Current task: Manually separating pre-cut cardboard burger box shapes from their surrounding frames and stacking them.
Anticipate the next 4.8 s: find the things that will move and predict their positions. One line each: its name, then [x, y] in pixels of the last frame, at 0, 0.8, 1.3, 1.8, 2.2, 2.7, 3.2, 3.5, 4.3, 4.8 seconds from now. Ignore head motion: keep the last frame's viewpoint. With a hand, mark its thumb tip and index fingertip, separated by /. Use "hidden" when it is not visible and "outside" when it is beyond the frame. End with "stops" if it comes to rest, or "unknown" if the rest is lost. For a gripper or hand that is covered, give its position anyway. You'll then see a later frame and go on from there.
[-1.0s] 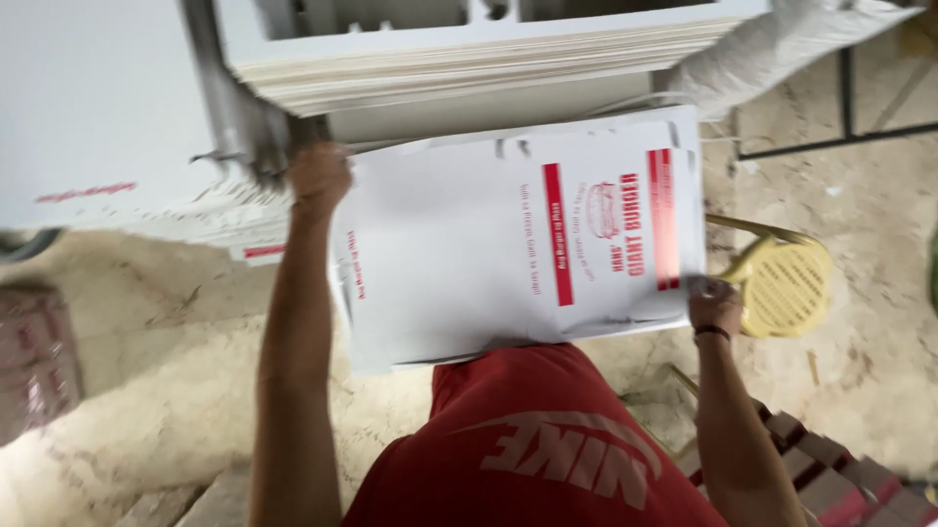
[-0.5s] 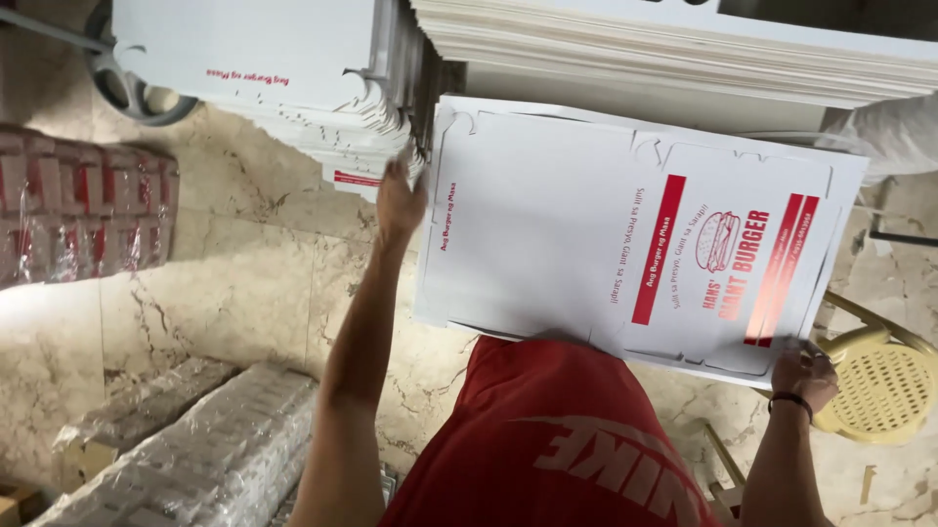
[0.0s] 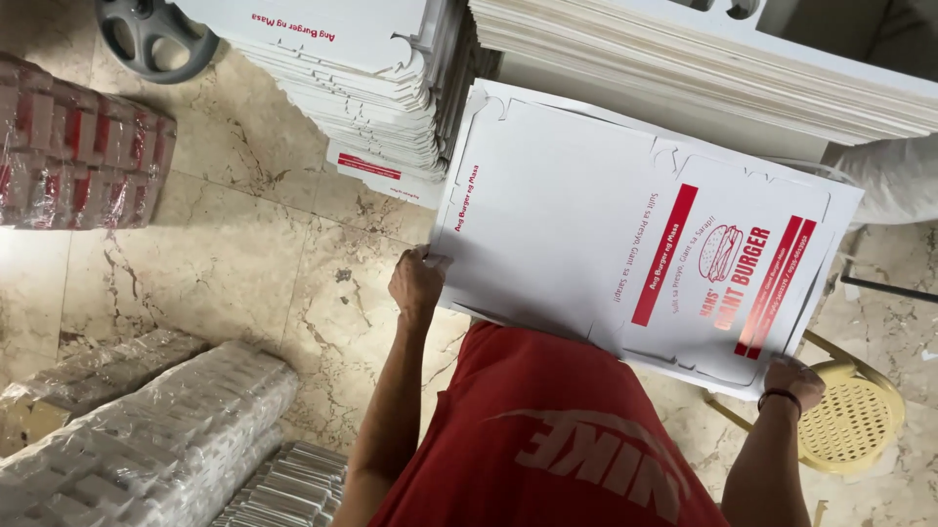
stack of white printed die-cut burger box sheets: [640, 239] [630, 238] [610, 254] [616, 254] [614, 249] [606, 252] [612, 252] [613, 247] [640, 246] [636, 246]
left hand: [447, 259]/[432, 248] [436, 252]/[428, 247] [448, 272]/[442, 256] [426, 293]/[467, 263] [523, 302]/[534, 294] [509, 316]/[513, 303] [414, 284]/[418, 257] [416, 268]/[408, 241] [448, 270]/[437, 265] [440, 272]/[433, 273]
right hand: [785, 360]/[777, 370] [784, 349]/[801, 363] [778, 357]/[777, 361] [774, 357]/[774, 356] [713, 401]/[669, 392] [755, 385]/[724, 361] [724, 379]/[713, 363] [732, 375]/[723, 366] [746, 356]/[711, 375] [743, 358]/[689, 380]

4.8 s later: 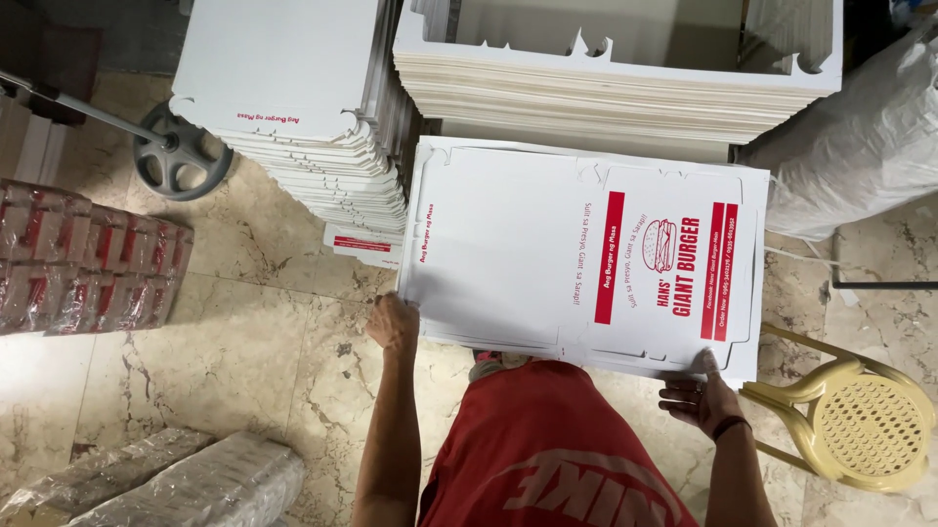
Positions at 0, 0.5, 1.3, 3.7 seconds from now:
stack of white printed die-cut burger box sheets: [583, 256] [580, 258] [584, 256] [563, 271]
left hand: [411, 307]/[405, 309] [404, 322]/[400, 297] [421, 301]/[413, 301] [455, 344]/[462, 324]
right hand: [711, 347]/[670, 382] [715, 351]/[667, 385] [716, 351]/[670, 382] [708, 386]/[703, 379]

